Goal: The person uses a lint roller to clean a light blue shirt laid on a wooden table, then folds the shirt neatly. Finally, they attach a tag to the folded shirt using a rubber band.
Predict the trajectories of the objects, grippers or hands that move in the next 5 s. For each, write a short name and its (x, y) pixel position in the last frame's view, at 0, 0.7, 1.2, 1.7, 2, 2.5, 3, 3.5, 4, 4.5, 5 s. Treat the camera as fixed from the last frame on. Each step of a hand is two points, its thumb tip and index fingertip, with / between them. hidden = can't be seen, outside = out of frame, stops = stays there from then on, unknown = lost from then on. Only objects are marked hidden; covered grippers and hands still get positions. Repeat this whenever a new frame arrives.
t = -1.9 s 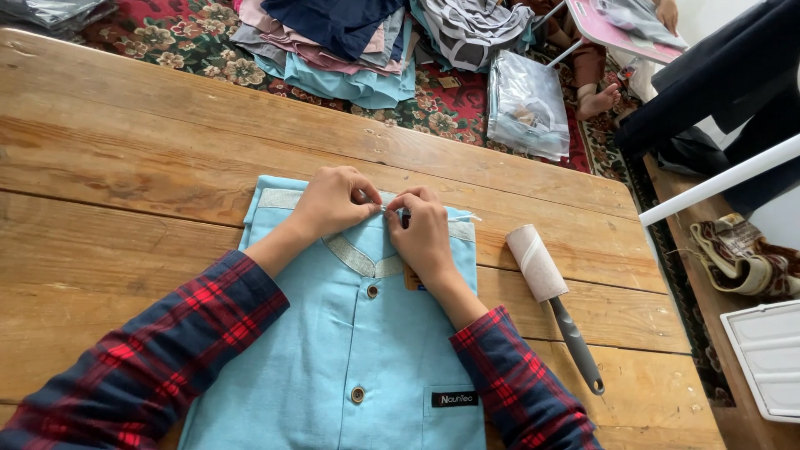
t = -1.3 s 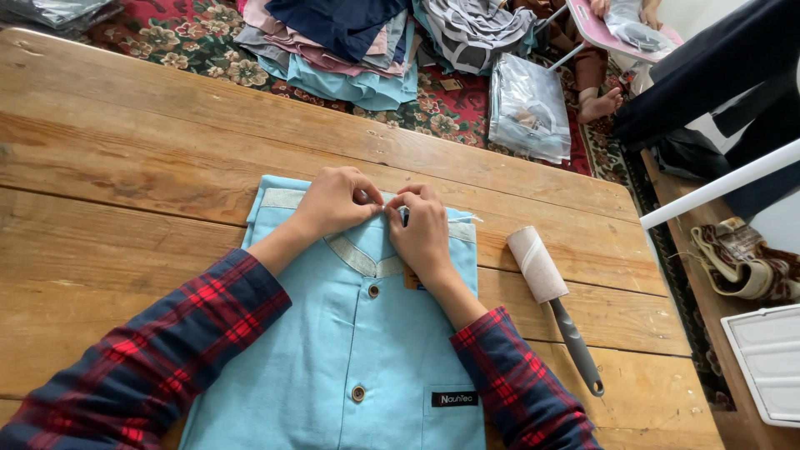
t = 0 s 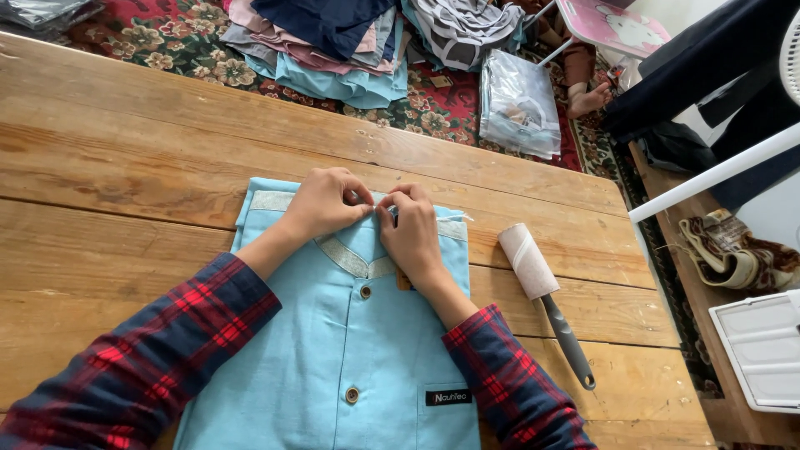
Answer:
right hand: (381, 208)/(381, 209) (399, 191)/(392, 184) (390, 217)/(388, 209) (386, 212)/(387, 207) (383, 208)/(387, 208) (383, 212)/(383, 210) stops

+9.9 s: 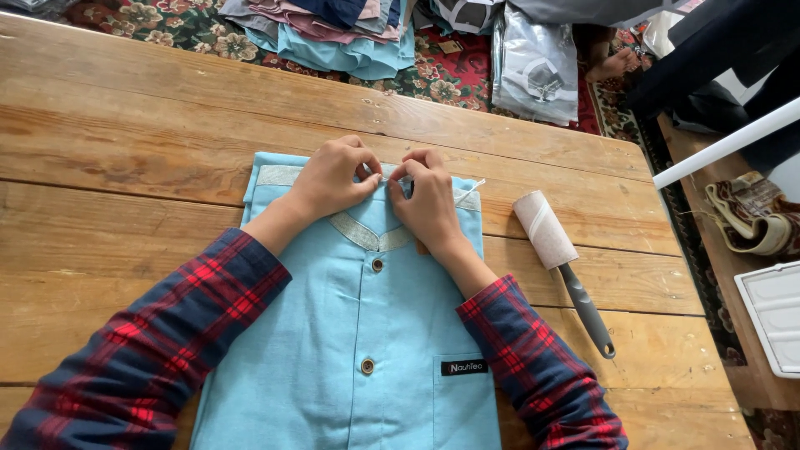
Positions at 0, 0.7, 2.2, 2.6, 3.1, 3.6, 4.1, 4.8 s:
left hand: (379, 178)/(378, 175) (378, 179)/(379, 175) (384, 162)/(363, 179) (385, 157)/(364, 182) (376, 183)/(381, 174) stops

